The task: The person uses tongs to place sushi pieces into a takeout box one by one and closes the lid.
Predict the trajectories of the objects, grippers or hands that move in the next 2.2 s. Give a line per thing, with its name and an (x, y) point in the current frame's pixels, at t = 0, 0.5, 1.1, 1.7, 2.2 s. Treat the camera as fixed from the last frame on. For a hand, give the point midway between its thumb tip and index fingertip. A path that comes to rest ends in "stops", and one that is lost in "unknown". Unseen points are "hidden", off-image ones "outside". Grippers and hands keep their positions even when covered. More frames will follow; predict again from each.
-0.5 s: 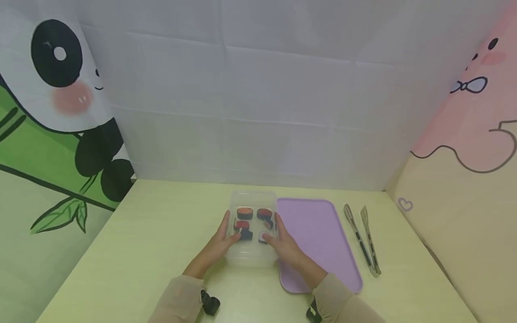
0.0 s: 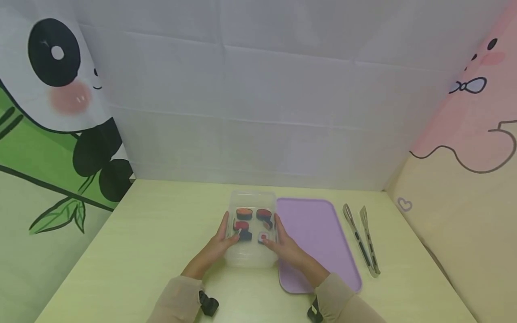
left hand: (225, 221) (226, 222) (229, 214) (228, 214) (230, 207)
right hand: (263, 225) (264, 225) (263, 215) (263, 215) (263, 208)

